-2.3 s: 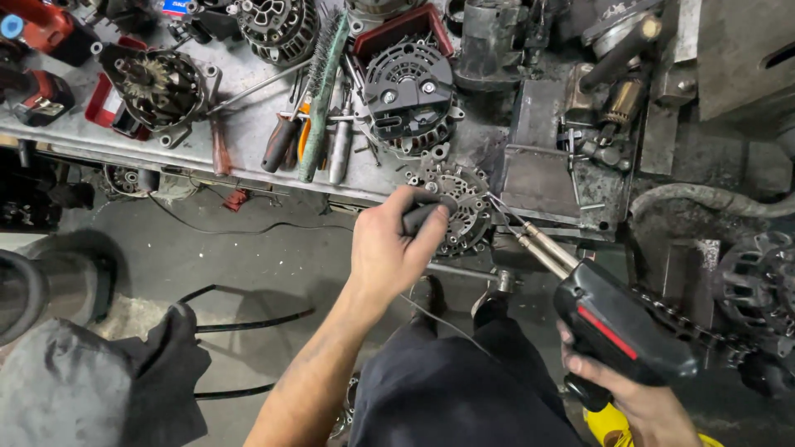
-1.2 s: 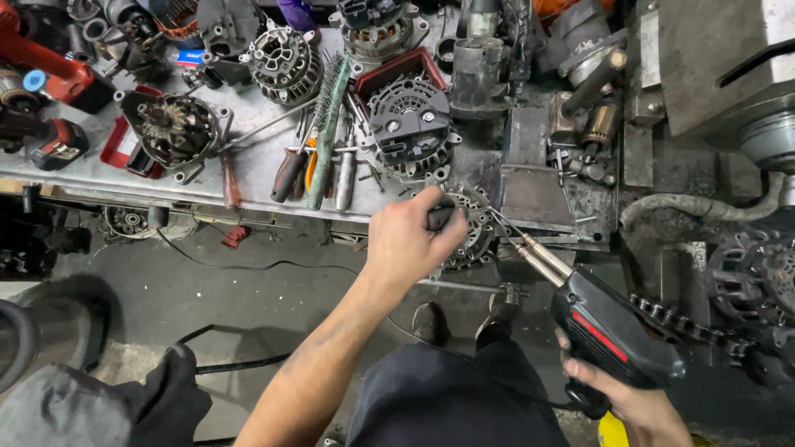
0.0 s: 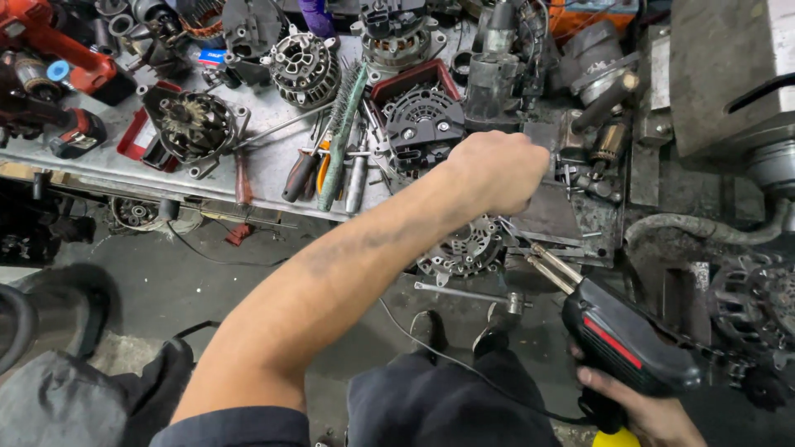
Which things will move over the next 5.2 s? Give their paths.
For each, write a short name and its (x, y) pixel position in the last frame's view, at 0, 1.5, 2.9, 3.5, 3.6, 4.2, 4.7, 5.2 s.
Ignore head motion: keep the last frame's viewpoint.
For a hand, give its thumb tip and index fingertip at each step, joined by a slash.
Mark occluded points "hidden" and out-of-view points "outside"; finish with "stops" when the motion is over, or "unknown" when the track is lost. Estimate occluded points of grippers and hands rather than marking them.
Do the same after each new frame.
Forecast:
left hand: (512, 186)/(515, 177) (524, 186)/(517, 172) (531, 200)/(531, 188) (513, 189)/(510, 182) (515, 205)/(511, 188) (515, 214)/(523, 203) (505, 189)/(510, 180) (540, 199)/(543, 191)

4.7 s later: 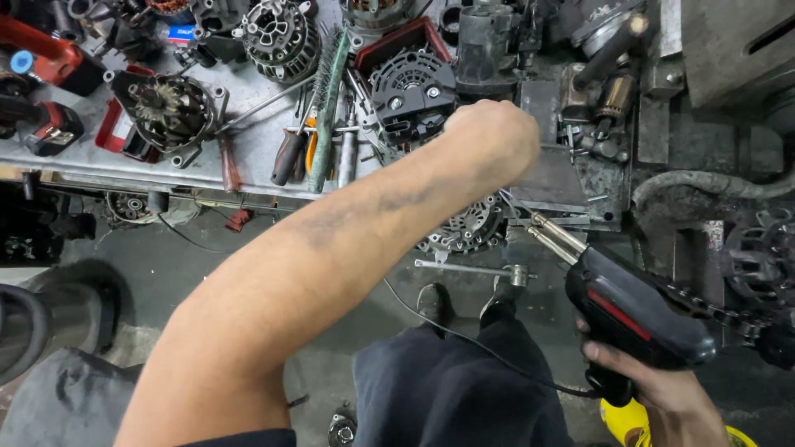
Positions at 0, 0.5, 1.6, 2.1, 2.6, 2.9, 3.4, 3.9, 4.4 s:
black soldering gun with red label: (626, 313) (626, 305) (628, 301) (636, 304) (640, 309) (640, 309) (640, 303) (665, 291) (647, 296)
black-handled screwdriver: hidden hidden hidden hidden hidden hidden (443, 186) (427, 188) (448, 186)
left hand: (510, 160)/(515, 150) (547, 169)/(551, 160) (512, 148)/(514, 134) (522, 162)/(523, 161) (512, 188)/(510, 189) (511, 165)/(512, 159) (453, 195)/(431, 169) (440, 194)/(412, 174) (446, 189)/(435, 167)
right hand: (592, 352)/(597, 305) (590, 346)/(597, 301) (593, 343)/(601, 293) (598, 343)/(603, 294) (604, 346)/(603, 296) (605, 346)/(605, 295) (607, 342)/(599, 288) (623, 336)/(626, 260) (617, 339)/(615, 264)

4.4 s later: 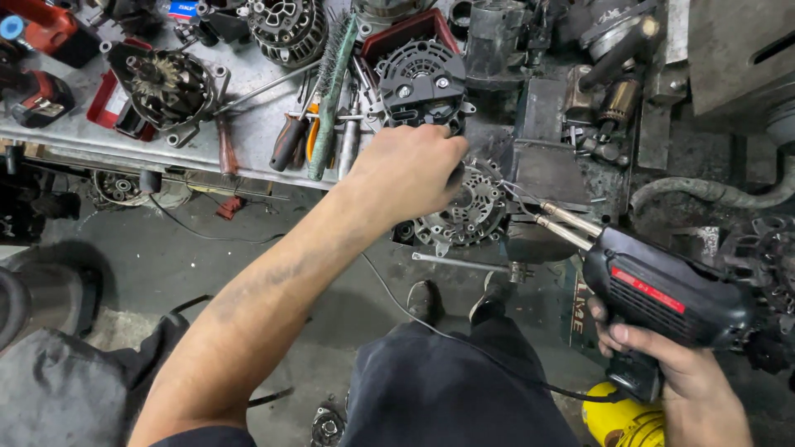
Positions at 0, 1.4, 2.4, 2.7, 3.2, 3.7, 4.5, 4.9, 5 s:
black soldering gun with red label: (647, 294) (636, 288) (637, 296) (636, 300) (647, 291) (617, 243) (628, 218) (630, 215) (634, 215)
black-handled screwdriver: (456, 176) hidden (423, 175) (407, 180) (396, 178) (382, 228) (376, 184) (379, 187) (383, 188)
left hand: (454, 179)/(444, 157) (525, 189)/(525, 189) (438, 181)/(426, 172) (422, 184)/(409, 175) (408, 190)/(399, 171) (405, 232)/(386, 248) (377, 196)/(360, 183) (383, 199)/(361, 188) (386, 198)/(364, 187)
right hand: (616, 335)/(617, 263) (610, 329)/(605, 284) (608, 340)/(603, 277) (603, 343)/(600, 282) (608, 333)/(606, 279) (590, 292)/(585, 229) (626, 258)/(588, 222) (637, 254)/(594, 219) (638, 255)/(595, 220)

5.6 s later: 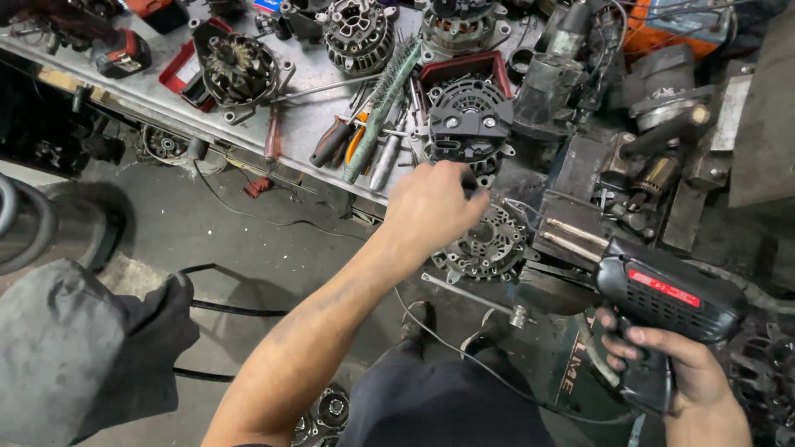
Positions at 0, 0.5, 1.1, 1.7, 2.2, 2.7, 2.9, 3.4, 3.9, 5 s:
black-handled screwdriver: (470, 183) (478, 186) (474, 189) (479, 189) (485, 188) hidden hidden hidden hidden (479, 196)
left hand: (484, 194)/(469, 184) (491, 196)/(471, 187) (480, 206)/(477, 183) (486, 207)/(482, 187) (488, 204)/(482, 187) (503, 161)/(497, 155) (512, 147)/(511, 141) (530, 152)/(527, 136) (521, 159)/(520, 160) (490, 200)/(462, 201)

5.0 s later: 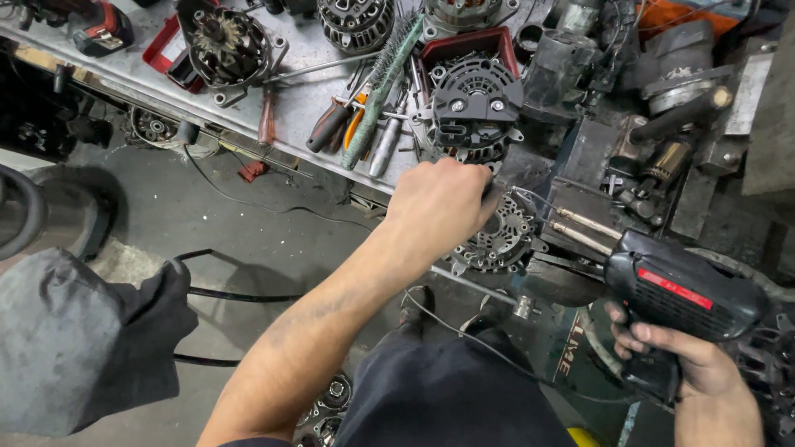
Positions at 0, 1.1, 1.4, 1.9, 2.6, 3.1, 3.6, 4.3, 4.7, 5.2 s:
black soldering gun with red label: (670, 293) (673, 288) (670, 273) (671, 276) (659, 294) (666, 291) (657, 293) (634, 316) (631, 327) (617, 325)
black-handled screwdriver: (489, 191) hidden hidden hidden (455, 190) (401, 226) (425, 214) (417, 202) (454, 170) (466, 159)
left hand: (501, 196)/(471, 196) (538, 143)/(538, 144) (522, 196)/(524, 194) (524, 172)/(526, 170) (461, 211)/(443, 193) (407, 237)/(397, 217) (426, 232)/(414, 203) (418, 217)/(409, 191) (446, 190)/(435, 146) (478, 168)/(470, 137)
right hand: (639, 332)/(628, 279) (641, 332)/(633, 268) (641, 321)/(627, 274) (645, 324)/(627, 282) (620, 334)/(625, 258) (624, 334)/(632, 260) (620, 335)/(617, 267) (599, 356)/(581, 306) (589, 359)/(581, 308) (578, 359)/(565, 323)

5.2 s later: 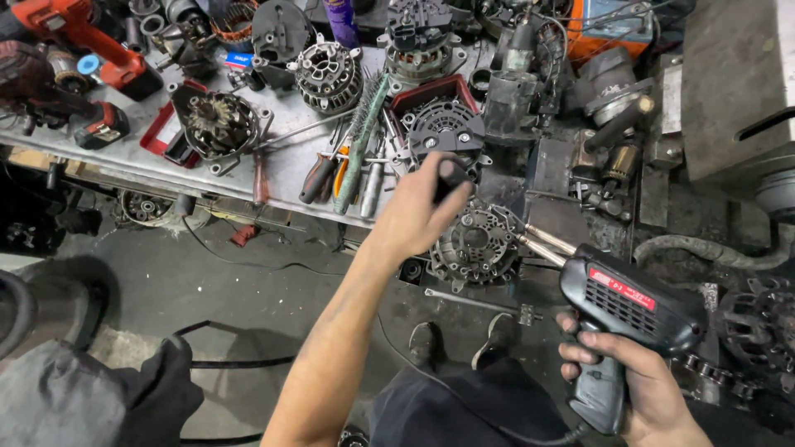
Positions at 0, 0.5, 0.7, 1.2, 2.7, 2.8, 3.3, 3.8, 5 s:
black soldering gun with red label: (615, 304) (616, 308) (616, 310) (622, 312) (634, 310) (633, 310) (638, 314) (635, 310) (632, 306)
black-handled screwdriver: (452, 181) (470, 183) (478, 190) (500, 185) hidden hidden (505, 180) (507, 182) (537, 183)
left hand: (464, 187)/(452, 163) (483, 194)/(470, 169) (490, 200)/(471, 174) (503, 204)/(499, 169) (513, 128)/(511, 163) (523, 138)/(516, 165) (510, 139)/(506, 168) (514, 145)/(505, 182) (558, 146)/(538, 174)
right hand: (588, 342)/(569, 312) (588, 344)/(572, 307) (589, 345)/(571, 306) (595, 350)/(575, 320) (608, 347)/(585, 312) (608, 348)/(585, 309) (609, 351)/(585, 319) stops

